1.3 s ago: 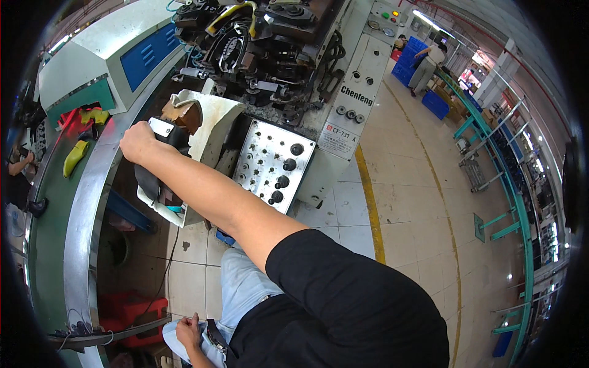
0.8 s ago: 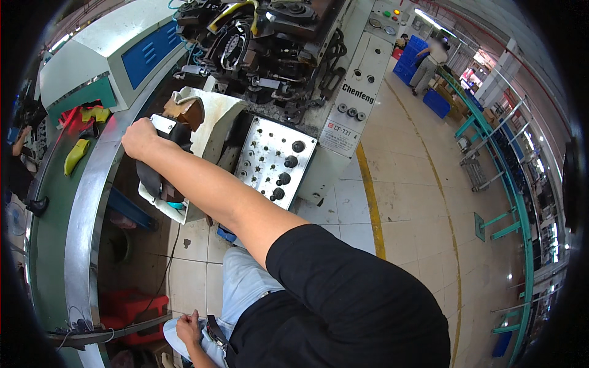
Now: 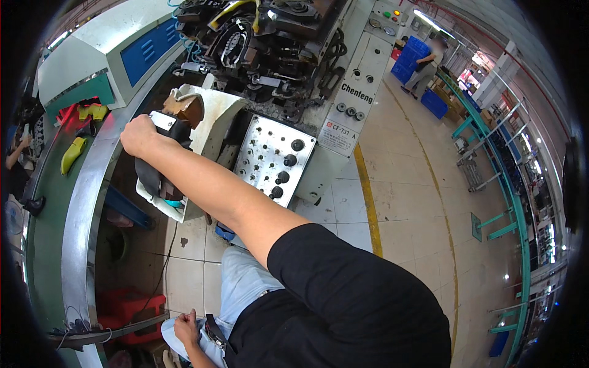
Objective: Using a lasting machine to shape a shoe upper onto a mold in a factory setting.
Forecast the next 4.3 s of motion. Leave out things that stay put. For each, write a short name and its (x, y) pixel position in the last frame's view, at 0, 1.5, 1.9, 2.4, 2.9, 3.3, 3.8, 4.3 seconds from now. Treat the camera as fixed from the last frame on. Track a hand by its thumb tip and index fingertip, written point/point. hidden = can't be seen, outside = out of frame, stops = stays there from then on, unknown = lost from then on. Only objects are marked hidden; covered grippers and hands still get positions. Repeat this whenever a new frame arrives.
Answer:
left hand: (193, 312)/(191, 322) (188, 309)/(190, 322) (187, 310)/(188, 322) (186, 310)/(187, 322) (187, 311)/(187, 322) (189, 309)/(188, 320) (197, 306)/(197, 315) (181, 290)/(180, 296)
right hand: (129, 143)/(132, 143) (130, 143)/(131, 143) (131, 143)/(132, 143) (131, 144)/(133, 144) (130, 143)/(132, 144) (132, 141)/(134, 141) (136, 146)/(146, 137) (140, 163)/(151, 156)

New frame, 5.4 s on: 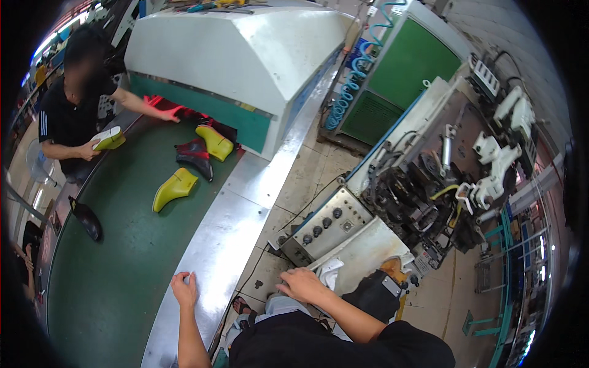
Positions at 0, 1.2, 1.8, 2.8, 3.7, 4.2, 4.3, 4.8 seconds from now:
yellow shoe last: (175, 189) (174, 203) (176, 274) (247, 291) (240, 337) (229, 331) (229, 332) (220, 330)
left hand: (190, 274)/(188, 277) (188, 272)/(186, 279) (145, 252)/(154, 250) (218, 262)/(222, 259) (187, 279)/(209, 279) (173, 278)/(196, 280) (171, 280)/(195, 284) (156, 291)/(178, 283)
right hand: (280, 286)/(287, 281) (193, 221)/(185, 188) (219, 294)/(206, 272) (271, 308)/(279, 301) (274, 340)/(268, 335) (270, 339)/(267, 334) (275, 340)/(267, 339) (258, 323)/(248, 321)

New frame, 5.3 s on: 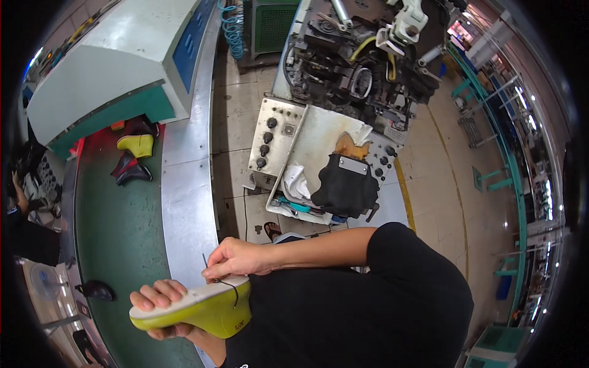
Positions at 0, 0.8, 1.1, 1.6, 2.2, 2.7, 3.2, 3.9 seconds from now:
yellow shoe last: (198, 311) (197, 251) (197, 257) (190, 259) hidden hidden hidden hidden
left hand: (158, 335)/(150, 306) (169, 236)/(175, 237) (176, 237)/(178, 239) (180, 243)/(172, 250) (311, 164)/(323, 173) (308, 164)/(322, 168) (315, 156)/(322, 164) (317, 156)/(330, 157)
right hand: (205, 274)/(211, 281) (247, 268)/(242, 250) (364, 212)/(360, 209) (370, 201)/(356, 202) (369, 204)/(357, 204) (360, 216)/(372, 205) (363, 222)/(369, 202) (371, 189)/(368, 189)

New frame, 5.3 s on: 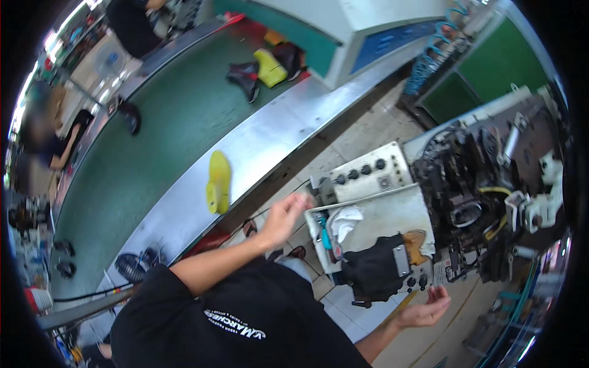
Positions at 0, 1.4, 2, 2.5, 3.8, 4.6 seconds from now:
yellow shoe last: (218, 182) (232, 138) (232, 140) (232, 140) (262, 161) (255, 168)
black leather boot upper: (245, 79) (245, 79) (242, 75) (240, 127) (257, 167) (253, 160)
left hand: (302, 198)/(310, 202) (221, 182)/(222, 185) (214, 169)/(211, 169) (226, 76)/(235, 79) (243, 143)/(241, 145) (239, 130)/(235, 138)
right hand: (446, 299)/(441, 288) (255, 172)/(260, 154) (245, 92)/(254, 89) (251, 58)/(248, 61) (281, 172)/(270, 170) (278, 172)/(274, 176)

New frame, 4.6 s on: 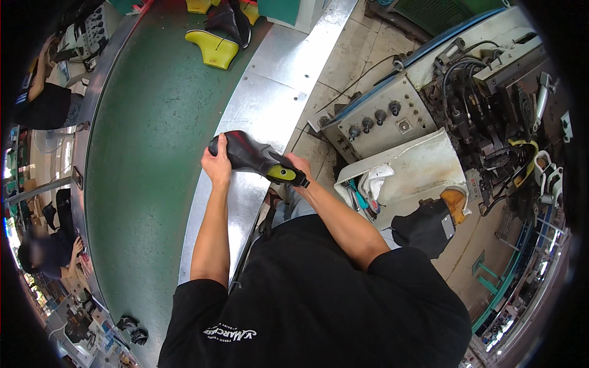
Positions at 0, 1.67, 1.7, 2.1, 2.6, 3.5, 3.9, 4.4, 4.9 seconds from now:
yellow shoe last: (260, 162) (364, 282) (371, 286) (415, 288) (444, 252) (489, 186) (486, 188) (477, 183) (471, 180)
black leather boot upper: (254, 156) (393, 313) (401, 316) (450, 315) (478, 264) (512, 191) (510, 192) (504, 187) (499, 184)
left hand: (223, 135)/(222, 143) (416, 245)/(401, 228) (427, 257)/(413, 240) (458, 271)/(452, 258) (492, 229)/(485, 211) (502, 158)/(493, 160) (502, 160)/(490, 164) (484, 155)/(481, 163) (476, 153)/(476, 158)
right hand: (286, 155)/(284, 160) (394, 270)/(390, 251) (409, 262)/(402, 246) (440, 269)/(432, 265) (467, 233)/(456, 221) (503, 178)/(493, 166) (504, 180)/(490, 168) (488, 185)/(482, 176) (483, 181)/(480, 174)

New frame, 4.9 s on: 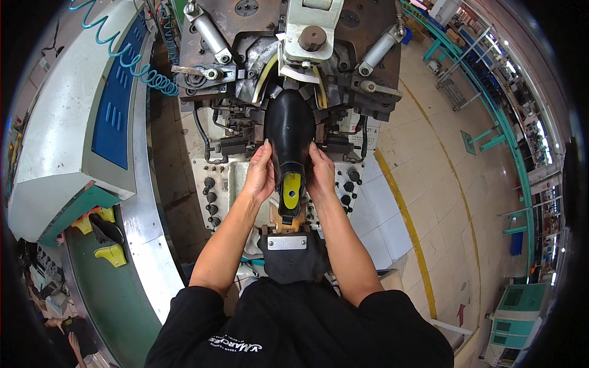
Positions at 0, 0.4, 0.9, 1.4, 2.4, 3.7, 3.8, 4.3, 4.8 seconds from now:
left hand: (267, 142)/(276, 143) (271, 128)/(292, 136) (274, 127)/(286, 140) (272, 127)/(286, 143) (269, 124)/(283, 138) (262, 158)/(296, 136) (262, 140)/(290, 122) (271, 135)/(297, 112) (267, 145)/(298, 120)
right hand: (313, 143)/(304, 142) (311, 135)/(293, 139) (313, 133)/(294, 143) (313, 131)/(295, 143) (316, 129)/(297, 140) (308, 163)/(296, 163) (305, 163)/(294, 162) stops

